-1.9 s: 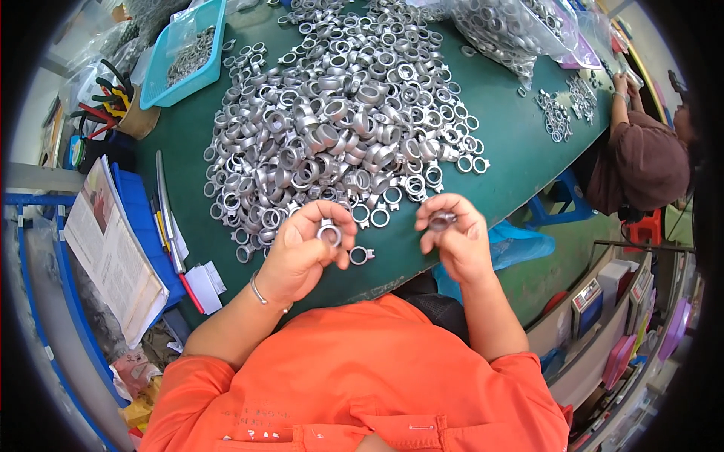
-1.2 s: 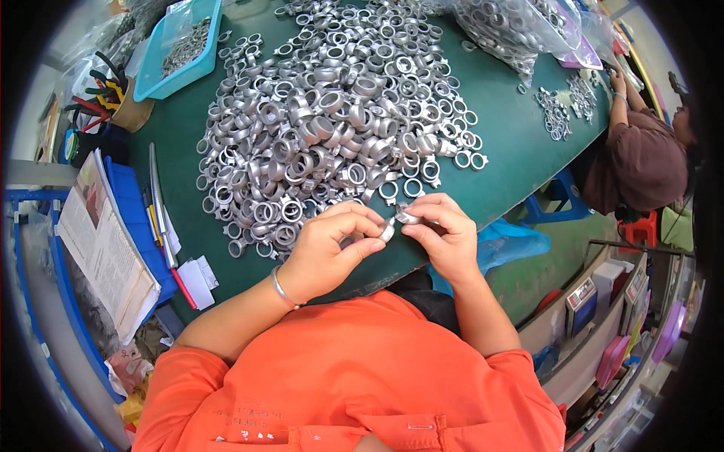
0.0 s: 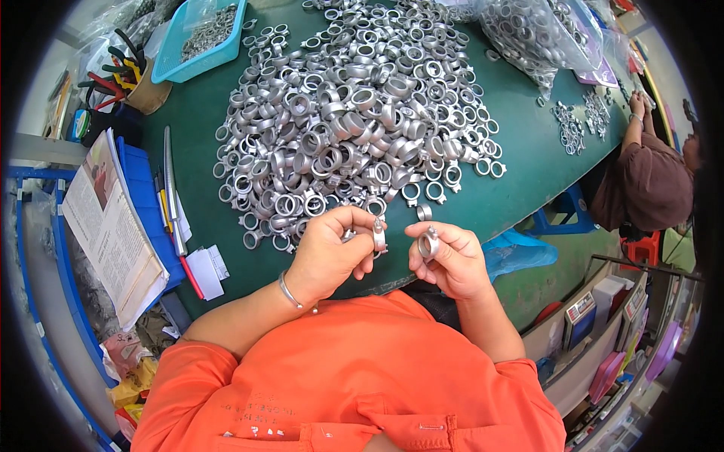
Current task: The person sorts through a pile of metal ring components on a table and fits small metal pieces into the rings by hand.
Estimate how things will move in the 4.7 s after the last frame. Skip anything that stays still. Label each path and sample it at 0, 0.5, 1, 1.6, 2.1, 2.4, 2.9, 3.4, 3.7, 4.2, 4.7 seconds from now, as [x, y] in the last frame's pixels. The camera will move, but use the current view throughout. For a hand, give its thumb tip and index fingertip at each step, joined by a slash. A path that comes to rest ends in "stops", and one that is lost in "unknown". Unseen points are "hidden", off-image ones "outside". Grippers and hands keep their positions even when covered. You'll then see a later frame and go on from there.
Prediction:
silver metal ring: [379, 236] [374, 233] [344, 225] [376, 260] [326, 243] [362, 234] [360, 246] [359, 258] [346, 265] [347, 260] [331, 253]
silver metal ring: [429, 243] [466, 232] [442, 256] [430, 287] [445, 226] [433, 235] [443, 260] [450, 281] [454, 292] [400, 255] [403, 251]
silver metal ring: [424, 212] [424, 212] [434, 233] [418, 281] hidden hidden hidden hidden hidden hidden hidden
silver metal ring: [374, 250] [374, 250] [374, 250] [374, 250] [374, 250] [378, 251] [383, 252] [387, 258] [374, 265] [372, 253] [376, 251]
left hand: [377, 235]/[383, 227] [369, 233]/[382, 212] [368, 225]/[366, 216] [401, 267]/[403, 256] [322, 196]/[340, 206] [394, 238]/[392, 229] [376, 257]/[383, 243] [374, 263]/[390, 238] [368, 280]/[373, 243] [367, 266]/[373, 232] [360, 257]/[360, 251]
right hand: [432, 238]/[408, 230] [440, 226]/[441, 218] [428, 228]/[415, 218] [415, 255]/[386, 250] [416, 224]/[422, 215] [399, 231]/[399, 224] [430, 283]/[439, 285] [417, 267]/[424, 259] [459, 286]/[457, 282] [383, 262]/[375, 255] [385, 254]/[372, 243]

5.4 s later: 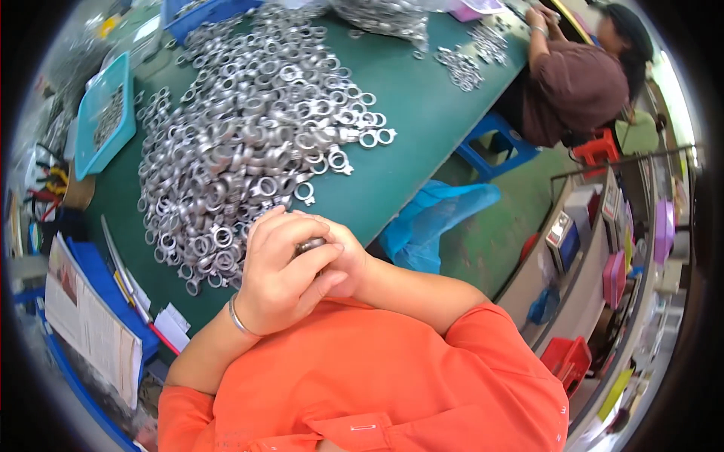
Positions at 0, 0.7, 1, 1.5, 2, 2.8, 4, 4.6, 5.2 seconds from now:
handful of silver metal rings: hidden hidden hidden hidden [271, 251] [275, 260] [227, 204] [195, 234] [209, 236]
handful of silver metal rings: hidden hidden hidden [307, 223] [304, 226] [299, 231] [269, 184] [274, 195] [279, 205]
left hand: [329, 269]/[333, 254] [281, 247]/[280, 236] [280, 241]/[283, 232] [271, 249]/[272, 241] [267, 246]/[266, 239] [270, 255]/[273, 243] [229, 213]/[224, 188] [213, 220]/[205, 207] [226, 218]/[217, 211]
right hand: [302, 215]/[284, 221] [442, 202]/[443, 199] [389, 205]/[390, 200] [318, 237]/[316, 227] [291, 199]/[299, 175] [302, 232]/[293, 216] [263, 177]/[246, 179] [241, 178]/[242, 167] [284, 207]/[274, 200]

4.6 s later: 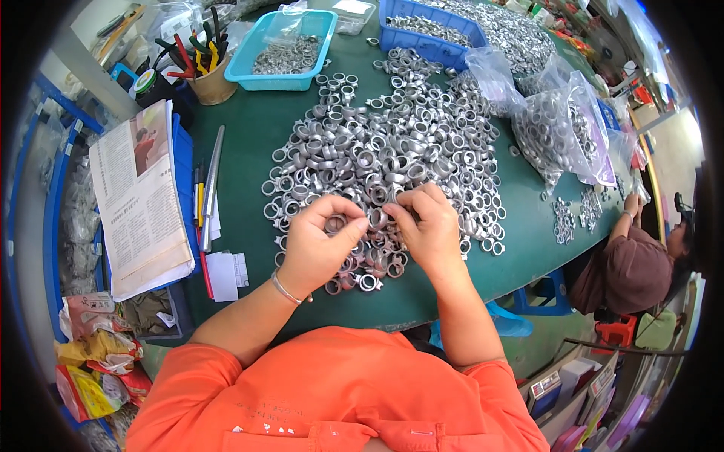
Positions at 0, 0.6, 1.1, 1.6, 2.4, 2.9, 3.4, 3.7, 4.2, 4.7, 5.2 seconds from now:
handful of silver metal rings: [336, 225] [346, 235] [355, 234] [363, 237] [374, 241] [322, 212] [345, 240] [352, 263] [355, 266] hidden hidden
handful of silver metal rings: [424, 244] [421, 253] [412, 245] [404, 238] [422, 274] [430, 261] [437, 249] [428, 261] [412, 265] [417, 254] [492, 335]
left hand: [362, 227]/[360, 211] [373, 233]/[367, 222] [358, 230]/[371, 224] [374, 206]/[379, 194] [372, 241]/[385, 232] [348, 202]/[347, 197] [373, 239]/[369, 232] [379, 273]/[377, 262] [378, 272]/[379, 258] [433, 271]/[440, 262] [387, 246]/[390, 241]
right hand: [393, 208]/[402, 202] [424, 257]/[418, 246] [398, 215]/[410, 208] [409, 239]/[417, 229] [433, 257]/[417, 238] [414, 206]/[418, 195] [416, 243]/[432, 230] [406, 261]/[425, 236] [396, 264]/[402, 252] [427, 239]/[401, 236] [507, 329]/[504, 320]

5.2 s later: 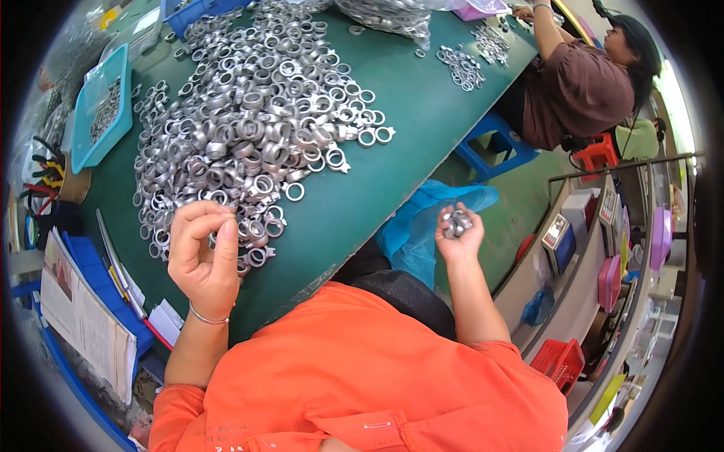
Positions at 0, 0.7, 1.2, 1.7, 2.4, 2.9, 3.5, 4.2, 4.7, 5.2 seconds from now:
handful of silver metal rings: hidden [297, 192] [302, 212] [279, 226] [204, 232] [206, 241] [236, 248] [229, 263] [236, 246] [251, 260]
silver metal ring: hidden hidden [337, 169] [304, 223] [383, 177] [365, 159] [327, 214] [324, 229] [318, 243] [312, 255]
silver metal ring: hidden hidden hidden [338, 176] [338, 176] [338, 176] [304, 212] [330, 201] [285, 218] [303, 235]
left hand: [230, 222]/[226, 218] [302, 209]/[297, 199] [301, 231]/[295, 225] [278, 245]/[264, 206] [234, 227]/[225, 205] [230, 231]/[220, 220] [261, 252]/[253, 242] [234, 249]/[239, 233] [256, 237]/[250, 219] [279, 246]/[276, 241]
right hand: [468, 208]/[460, 200] [334, 169]/[346, 154] [335, 182]/[340, 171] [314, 241]/[324, 217] [357, 181]/[361, 172] [347, 158]/[357, 150] [304, 206]/[300, 199] [304, 216]/[293, 206] [286, 229]/[281, 220] [295, 229]/[275, 231]

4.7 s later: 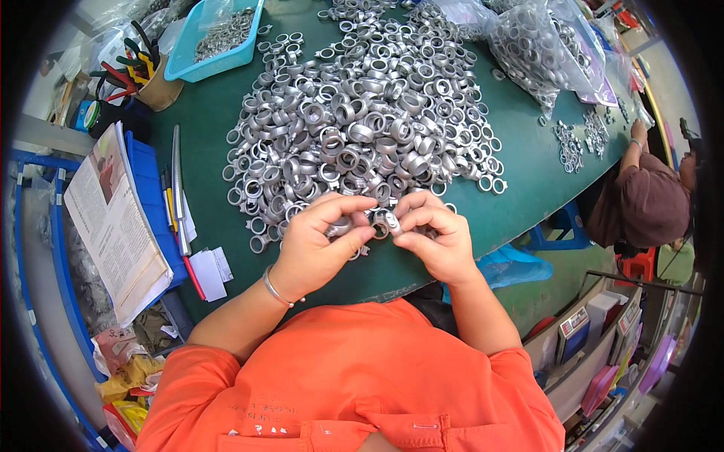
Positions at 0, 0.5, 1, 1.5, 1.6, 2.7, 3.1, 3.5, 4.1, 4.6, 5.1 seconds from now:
handful of silver metal rings: [338, 229] [354, 251] [365, 295] stops
silver metal ring: [422, 260] [409, 268] hidden hidden hidden hidden hidden hidden hidden hidden hidden
silver metal ring: [391, 223] [401, 244] [422, 237] [428, 248] [434, 251] [455, 232] hidden hidden hidden hidden hidden
silver metal ring: [449, 209] [449, 209] [449, 209] [449, 209] [449, 209] [449, 209] [449, 209] [419, 227] [413, 233] [431, 255] [396, 241]
left hand: [363, 230]/[365, 210] [389, 250]/[387, 243] [376, 263]/[390, 279] [380, 266]/[390, 277] [379, 265]/[389, 276] [378, 265]/[388, 276] [377, 264]/[387, 277] [376, 263]/[389, 276] [382, 265]/[391, 276] [375, 267]/[386, 279] [376, 268]/[387, 279]
right hand: [394, 234]/[395, 225] [402, 238]/[383, 232] [423, 240]/[429, 227] [436, 255]/[441, 230] [451, 245]/[441, 233] [452, 236]/[452, 222] [463, 217]/[459, 210] [436, 222]/[442, 213] [410, 235]/[410, 222] [427, 226]/[420, 226] [393, 237]/[390, 229]

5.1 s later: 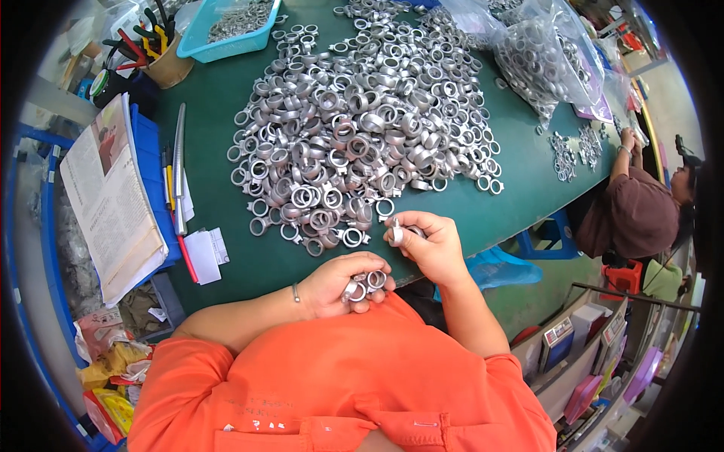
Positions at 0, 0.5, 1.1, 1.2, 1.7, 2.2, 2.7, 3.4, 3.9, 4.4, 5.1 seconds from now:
handful of silver metal rings: [364, 286] [354, 286] [365, 286] [365, 286] [365, 284] [366, 286] [367, 286] [362, 287] [448, 276] [509, 264] hidden
silver metal ring: [397, 233] [357, 276] hidden hidden hidden hidden hidden hidden hidden hidden hidden
silver metal ring: [385, 208] [385, 208] [396, 239] [399, 237] [422, 234] [422, 229] [421, 225] [415, 239] hidden hidden hidden
silver metal ring: hidden hidden hidden hidden hidden [375, 226] [390, 221] [411, 214] hidden hidden hidden
left hand: [375, 258]/[385, 271] [368, 250]/[386, 263] [377, 261]/[388, 267] [376, 261]/[388, 267] [377, 259]/[389, 265] [376, 261]/[389, 269] [378, 262]/[389, 268] [374, 262]/[386, 268] [417, 225]/[423, 217] [388, 214]/[397, 210] [399, 228]/[407, 225]
right hand: [394, 229]/[391, 221] [381, 269]/[371, 267] [401, 250]/[403, 219] [405, 251]/[404, 216] [436, 204]/[410, 213] [378, 237]/[380, 227] [396, 227]/[396, 207] [415, 209]/[400, 221] [408, 185]/[380, 177] [533, 255]/[527, 245] [523, 253]/[531, 250]

